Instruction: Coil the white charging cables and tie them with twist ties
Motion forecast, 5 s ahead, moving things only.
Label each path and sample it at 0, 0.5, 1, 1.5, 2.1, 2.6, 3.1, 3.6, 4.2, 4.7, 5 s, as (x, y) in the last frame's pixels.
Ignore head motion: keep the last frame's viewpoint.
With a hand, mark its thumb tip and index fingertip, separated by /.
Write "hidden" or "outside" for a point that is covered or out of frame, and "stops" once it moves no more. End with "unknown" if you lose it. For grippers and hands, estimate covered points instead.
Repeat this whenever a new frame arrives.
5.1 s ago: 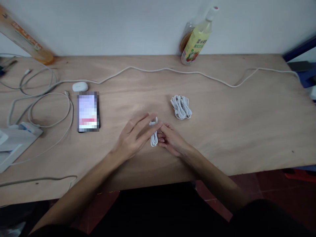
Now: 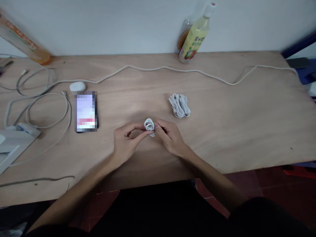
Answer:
coiled white charging cable: (150, 126) (152, 132) (149, 129) (149, 130) (147, 131) (146, 134) (149, 135) (150, 136) (152, 127) (150, 127) (147, 122)
left hand: (153, 131)/(150, 129) (156, 130)/(152, 131) (153, 127)/(149, 128) (152, 126)/(148, 127) (153, 126)/(150, 123) (152, 126)/(150, 127) (155, 131)/(153, 127) (156, 133)/(154, 129) (149, 123)/(152, 121) (152, 130)/(150, 123) (150, 125)/(147, 118)
right hand: (152, 125)/(158, 135) (153, 126)/(159, 137) (153, 126)/(155, 134) (151, 128)/(149, 133) (152, 126)/(151, 126) (151, 128)/(150, 129) (149, 131)/(155, 126) (150, 134)/(156, 130) (152, 122)/(153, 122) (152, 120)/(154, 123) (152, 121)/(152, 117)

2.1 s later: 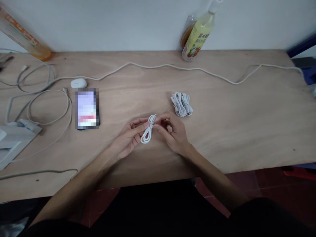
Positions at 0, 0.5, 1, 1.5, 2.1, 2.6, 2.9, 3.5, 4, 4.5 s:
coiled white charging cable: (149, 129) (147, 132) (151, 133) (152, 134) (154, 125) (152, 125) (149, 120) (148, 123) stops
left hand: (154, 124)/(152, 121) (154, 125)/(151, 126) (157, 130)/(154, 126) (157, 131)/(156, 127) (150, 121)/(153, 120) (154, 129)/(152, 121) (151, 124)/(148, 116) (154, 127)/(149, 121) (151, 125)/(148, 116) (151, 125)/(148, 118)
right hand: (153, 125)/(153, 125) (153, 126)/(152, 127) (151, 130)/(157, 125) (152, 132)/(157, 128) (154, 120)/(155, 120) (153, 118)/(155, 122) (154, 119)/(154, 115) (152, 118)/(155, 122) (163, 111)/(155, 117) (159, 116)/(157, 121)

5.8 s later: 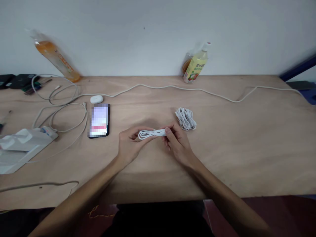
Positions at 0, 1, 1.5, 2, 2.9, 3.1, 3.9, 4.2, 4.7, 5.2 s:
coiled white charging cable: (152, 134) (153, 131) (152, 132) (153, 131) (158, 130) (158, 127) (162, 125) stops
left hand: (156, 136)/(153, 131) (157, 134)/(154, 129) (158, 136)/(155, 130) (157, 135)/(154, 130) (154, 130)/(154, 126) (153, 128)/(153, 125) (153, 126)/(151, 123) (154, 128)/(151, 124) (153, 130)/(152, 126) (154, 132)/(155, 125)
right hand: (165, 128)/(161, 134) (165, 128)/(160, 131) (164, 128)/(160, 132) (164, 128)/(160, 128) (165, 127)/(161, 125) (167, 126)/(163, 123) (169, 127)/(167, 120) (169, 123)/(165, 117) (168, 123)/(164, 115) (170, 121)/(164, 115)

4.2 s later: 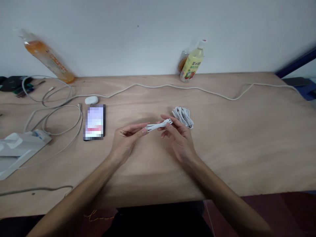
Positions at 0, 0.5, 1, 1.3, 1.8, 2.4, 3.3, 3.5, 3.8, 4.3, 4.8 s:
coiled white charging cable: (159, 125) (159, 126) (159, 126) (159, 126) (156, 127) (152, 128) (157, 127) (158, 130) (159, 131) (157, 132) (160, 131)
left hand: (150, 129)/(147, 124) (149, 131)/(148, 126) (150, 133)/(151, 126) (150, 133)/(149, 122) (153, 133)/(150, 123) (148, 123)/(146, 132) (155, 133)/(156, 133) (156, 134)/(158, 141) (160, 141)/(161, 139) (157, 137)/(163, 140) (161, 142)/(165, 144)
right hand: (165, 123)/(161, 117) (164, 124)/(161, 116) (166, 121)/(160, 115) (166, 121)/(161, 116) (164, 123)/(160, 120) (156, 130)/(156, 125) (162, 125)/(161, 117) (162, 125)/(160, 119) (160, 127)/(159, 121) (162, 125)/(159, 119) (161, 126)/(162, 121)

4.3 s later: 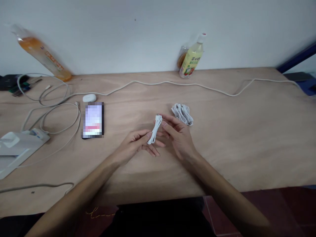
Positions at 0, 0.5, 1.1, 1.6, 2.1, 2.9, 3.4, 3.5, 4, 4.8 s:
coiled white charging cable: (156, 130) (159, 128) (155, 128) (156, 129) (152, 131) (158, 128) (183, 111) (183, 111) (180, 108) hidden
bunch of coiled white cables: (182, 115) (182, 115) (182, 115) (182, 115) (182, 115) (182, 115) (182, 115) (182, 115) (178, 113) (161, 114)
left hand: (155, 134)/(162, 138) (160, 139)/(164, 141) (159, 138)/(163, 137) (158, 138)/(165, 136) (155, 136)/(159, 138) (155, 134)/(158, 142) (154, 132)/(159, 138) (154, 131)/(158, 138) (153, 133)/(159, 140) (162, 148)/(160, 158)
right hand: (160, 122)/(158, 116) (159, 123)/(160, 118) (157, 125)/(156, 119) (155, 125)/(152, 126) (153, 127)/(154, 127) (155, 127)/(161, 119) (181, 109)/(185, 104) (182, 110)/(184, 105) (172, 112)/(186, 103) (158, 115)/(165, 104)

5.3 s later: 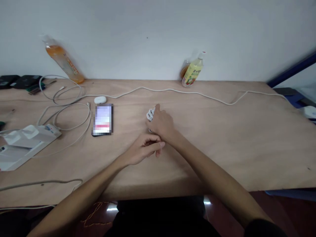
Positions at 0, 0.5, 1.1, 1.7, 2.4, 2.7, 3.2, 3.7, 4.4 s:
coiled white charging cable: hidden hidden (141, 118) (140, 119) (139, 119) (133, 115) (134, 119) (130, 119) (131, 122)
bunch of coiled white cables: (152, 117) (139, 121) stops
left hand: (166, 142)/(159, 156) (127, 118)/(125, 116) (137, 120)/(133, 117) (135, 120)/(130, 116) (140, 119)/(138, 120) (134, 114)/(132, 115) (134, 117)/(129, 114) (130, 119)/(125, 112) (131, 119)/(129, 118)
right hand: (149, 120)/(155, 109) (141, 113)/(143, 111) (143, 122)/(144, 115) (145, 120)/(146, 116) (143, 124)/(143, 119) (145, 123)/(145, 118) (145, 122)/(145, 118) (144, 124)/(145, 119) (148, 122)/(150, 119)

